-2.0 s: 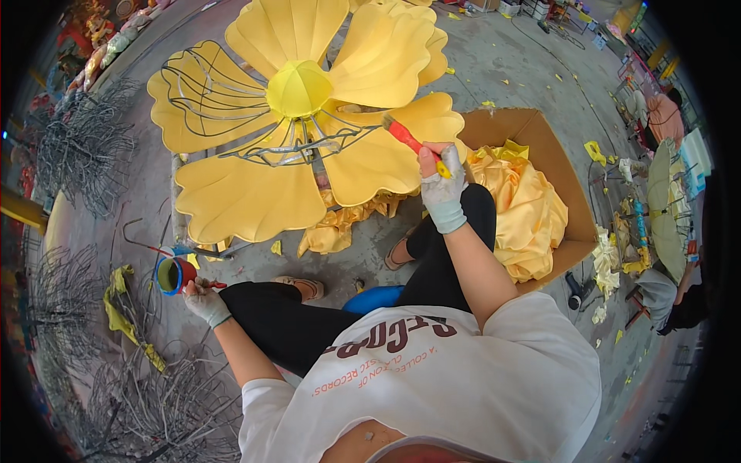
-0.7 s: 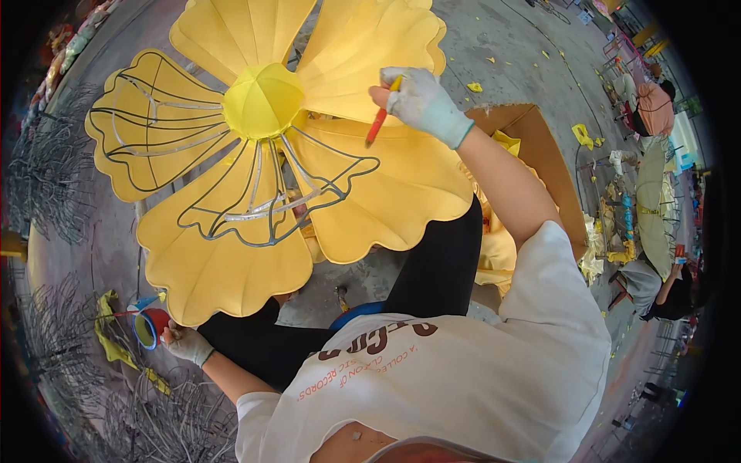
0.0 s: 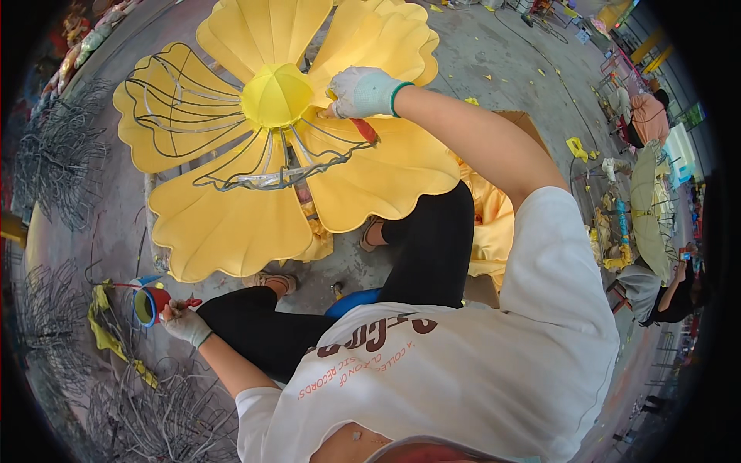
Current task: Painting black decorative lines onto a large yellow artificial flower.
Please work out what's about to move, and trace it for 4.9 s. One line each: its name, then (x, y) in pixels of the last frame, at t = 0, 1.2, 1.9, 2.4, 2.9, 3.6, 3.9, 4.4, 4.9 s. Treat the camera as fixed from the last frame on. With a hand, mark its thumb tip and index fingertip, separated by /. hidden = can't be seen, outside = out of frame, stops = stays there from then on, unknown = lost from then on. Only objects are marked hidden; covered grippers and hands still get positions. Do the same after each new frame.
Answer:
red-handled paintbrush: (359, 123) (363, 121) (360, 87) (357, 104) (323, 115) (323, 109) (329, 107) (345, 118) (338, 104)
right hand: (335, 110)/(353, 104) (375, 87)/(380, 95) (370, 60)/(377, 70) (348, 84)/(356, 84) (316, 101)/(323, 103) (323, 99)/(327, 102) (324, 95)/(329, 101) (337, 98)/(345, 105) (333, 90)/(341, 92)

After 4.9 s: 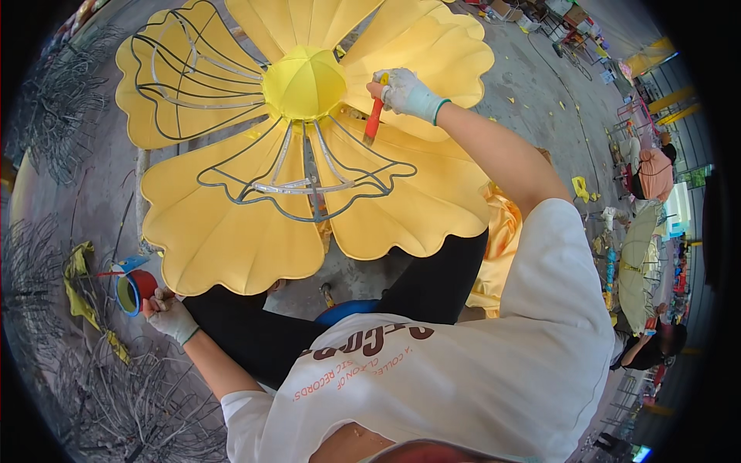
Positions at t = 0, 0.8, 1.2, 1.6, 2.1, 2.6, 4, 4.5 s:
red-handled paintbrush: (376, 110) (409, 130) (455, 126) (442, 210) (410, 199) (444, 208) outside outside
red cup with blue rim and wire hook: (135, 291) (135, 288) (135, 289) (136, 295) (135, 301) (134, 304) (177, 368) (226, 382)
red-handled scissors: hidden hidden (177, 289) (177, 293) (179, 301) (178, 304) hidden (274, 396)
left hand: (143, 299)/(155, 313) (142, 298)/(155, 311) (141, 297)/(155, 310) (143, 300)/(157, 312) (145, 306)/(161, 316) (147, 308)/(163, 319) (194, 384)/(205, 394) (235, 398)/(248, 410)
right hand: (374, 92)/(382, 97) (402, 106)/(408, 117) (481, 108)/(471, 119) (445, 226)/(447, 217) (410, 213)/(411, 205) (439, 237)/(440, 225) outside outside

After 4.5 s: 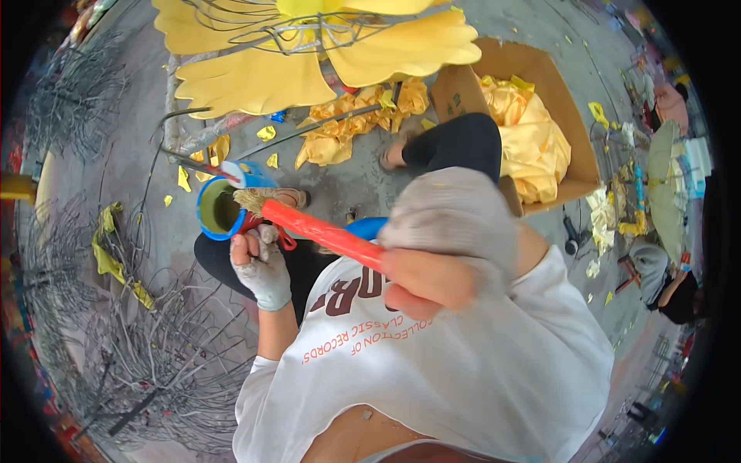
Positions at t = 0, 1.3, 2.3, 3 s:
red-handled paintbrush: (342, 243) (156, 195) hidden hidden
red cup with blue rim and wire hook: (227, 207) (154, 202) (225, 179) (217, 122)
red-handled scissors: (281, 237) (190, 210) hidden (276, 152)
left hand: (236, 237)/(250, 258) (163, 213)/(172, 223) (234, 191)/(235, 188) (276, 183)/(279, 196)
right hand: (365, 278)/(377, 255) (247, 199)/(260, 194) (331, 192)/(324, 174) (327, 175)/(326, 195)

